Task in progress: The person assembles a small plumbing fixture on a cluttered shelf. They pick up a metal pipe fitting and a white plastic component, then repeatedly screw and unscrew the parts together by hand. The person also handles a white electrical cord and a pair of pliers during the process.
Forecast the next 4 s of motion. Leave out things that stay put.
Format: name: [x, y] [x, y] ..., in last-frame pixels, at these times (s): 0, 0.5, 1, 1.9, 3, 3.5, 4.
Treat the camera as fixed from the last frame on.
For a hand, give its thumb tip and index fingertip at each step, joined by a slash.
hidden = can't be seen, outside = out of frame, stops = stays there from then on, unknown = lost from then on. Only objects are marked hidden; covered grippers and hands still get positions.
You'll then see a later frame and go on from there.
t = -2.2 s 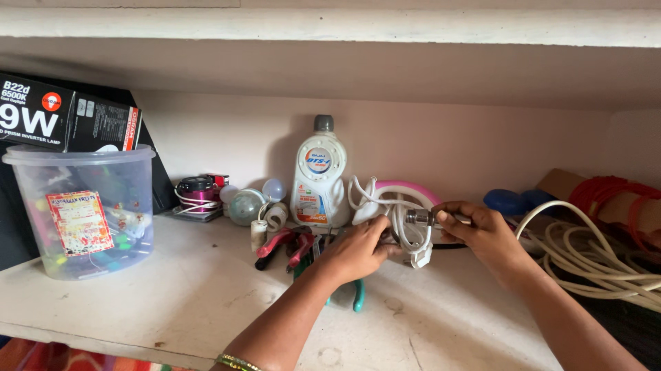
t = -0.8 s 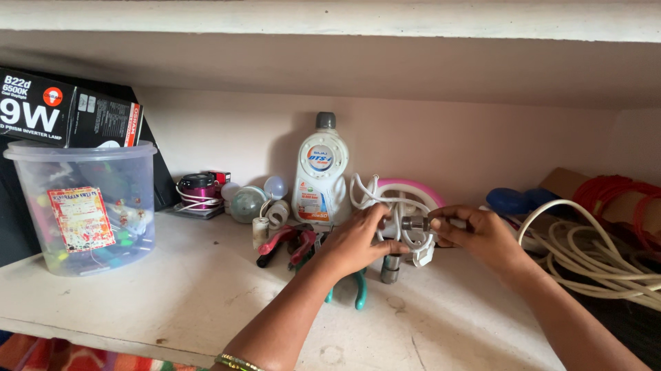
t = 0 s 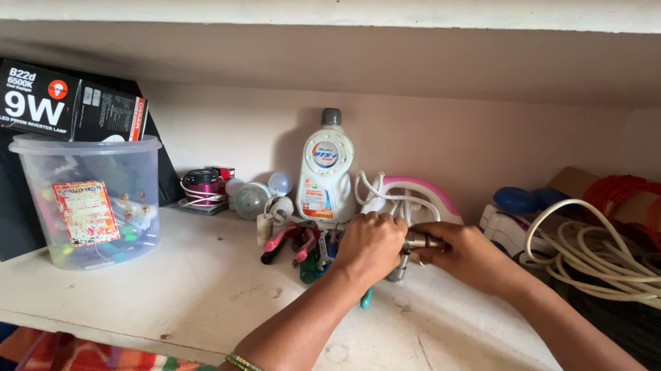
left hand: [390, 244]/[392, 236] [392, 254]/[385, 248] [395, 250]/[395, 247] [382, 245]/[380, 237] stops
right hand: [414, 258]/[416, 236] [415, 254]/[408, 226] [431, 261]/[433, 250] [420, 239]/[416, 227] [425, 222]/[417, 225] [424, 227]/[415, 221] [423, 231]/[417, 221]

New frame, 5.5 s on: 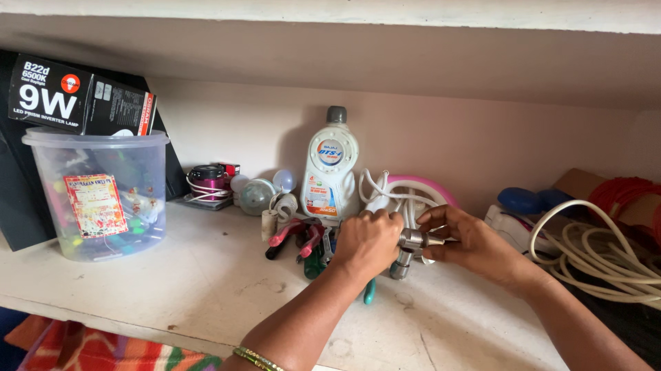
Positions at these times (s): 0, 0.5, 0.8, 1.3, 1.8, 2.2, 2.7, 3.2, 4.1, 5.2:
left hand: [388, 235]/[390, 231] [391, 221]/[391, 224] [385, 219]/[388, 219] [383, 221]/[385, 220] [383, 223]/[385, 222] [383, 227]/[385, 223] [386, 230]/[386, 221] stops
right hand: [425, 253]/[418, 224] [426, 243]/[417, 223] [430, 230]/[419, 221] [426, 240]/[422, 218] [430, 242]/[424, 216] [430, 233]/[422, 216] [439, 217]/[423, 215] [432, 224]/[424, 217] [428, 237]/[424, 217] [429, 235]/[426, 218]

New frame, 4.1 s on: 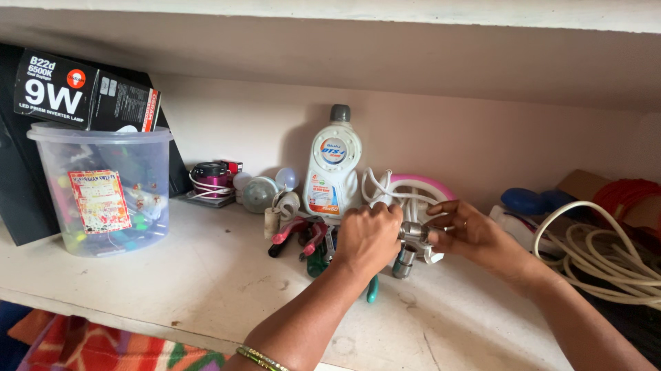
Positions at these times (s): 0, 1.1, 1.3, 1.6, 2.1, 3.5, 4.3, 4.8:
right hand: [430, 235]/[426, 215] [431, 234]/[428, 217] [441, 222]/[428, 220] [433, 232]/[429, 214] [428, 234]/[430, 210] [433, 228]/[429, 212] [440, 220]/[426, 222] [433, 240]/[432, 217]

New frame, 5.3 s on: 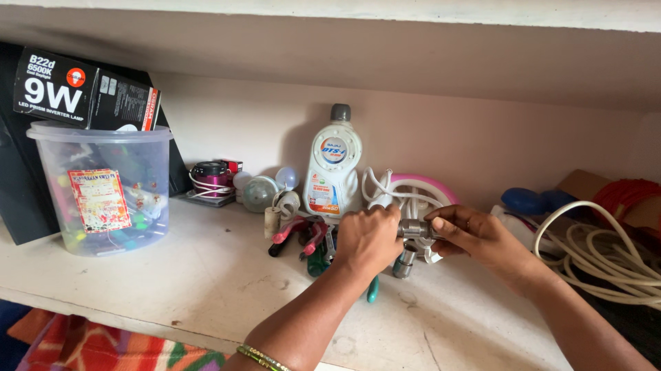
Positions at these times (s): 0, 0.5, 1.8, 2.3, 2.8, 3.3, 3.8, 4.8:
metal tap valve with flat handle: [436, 230] [436, 228] [435, 226] [436, 218] [455, 214] [456, 215] [445, 216] [434, 224]
left hand: [393, 233]/[390, 223] [398, 239]/[392, 231] [397, 237]/[390, 230] [396, 236]/[387, 227] [424, 233]/[403, 221] [426, 235]/[406, 218] [402, 233]/[396, 211] [401, 235]/[393, 221]
right hand: [439, 222]/[430, 224] [435, 242]/[430, 221] [441, 214]/[432, 219] [445, 227]/[435, 212] [472, 196]/[446, 203] [471, 194]/[444, 204] [458, 201]/[442, 206] [440, 225]/[434, 213]

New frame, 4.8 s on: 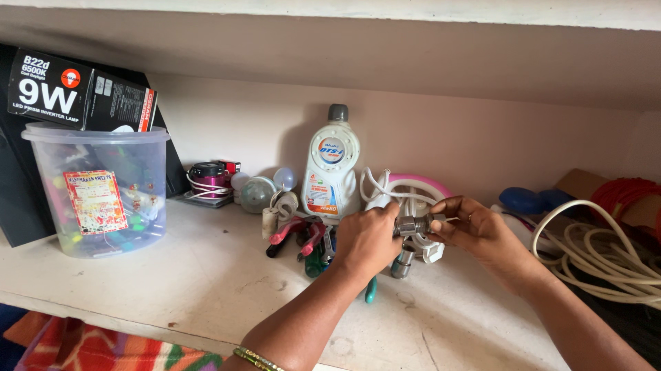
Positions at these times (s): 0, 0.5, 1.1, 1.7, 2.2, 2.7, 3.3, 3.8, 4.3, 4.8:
right hand: [438, 225]/[432, 213] [435, 234]/[429, 216] [431, 231]/[424, 225] [434, 216]/[435, 235] [430, 233]/[426, 240] [435, 224]/[429, 222] [438, 213]/[445, 253] [433, 235]/[432, 215] [439, 213]/[448, 253] [432, 229]/[429, 240]

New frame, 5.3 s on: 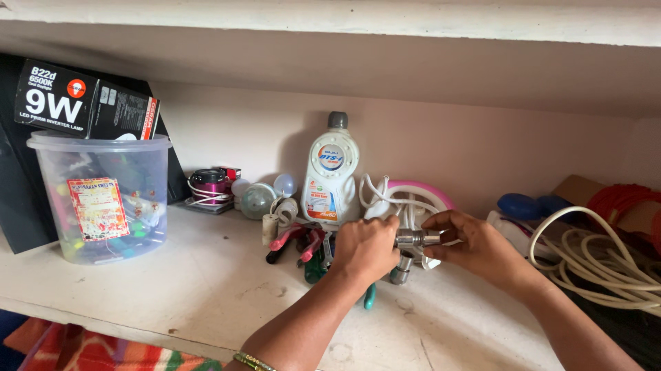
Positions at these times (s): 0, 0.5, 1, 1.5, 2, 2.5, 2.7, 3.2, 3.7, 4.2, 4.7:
right hand: [427, 250]/[423, 225] [428, 227]/[435, 253] [426, 231]/[441, 259] [426, 254]/[424, 230] [430, 237]/[429, 234] [427, 233]/[437, 257] [425, 253]/[428, 222] [433, 231]/[429, 229] [426, 244]/[425, 233] [424, 255]/[429, 221] [433, 223]/[445, 262]

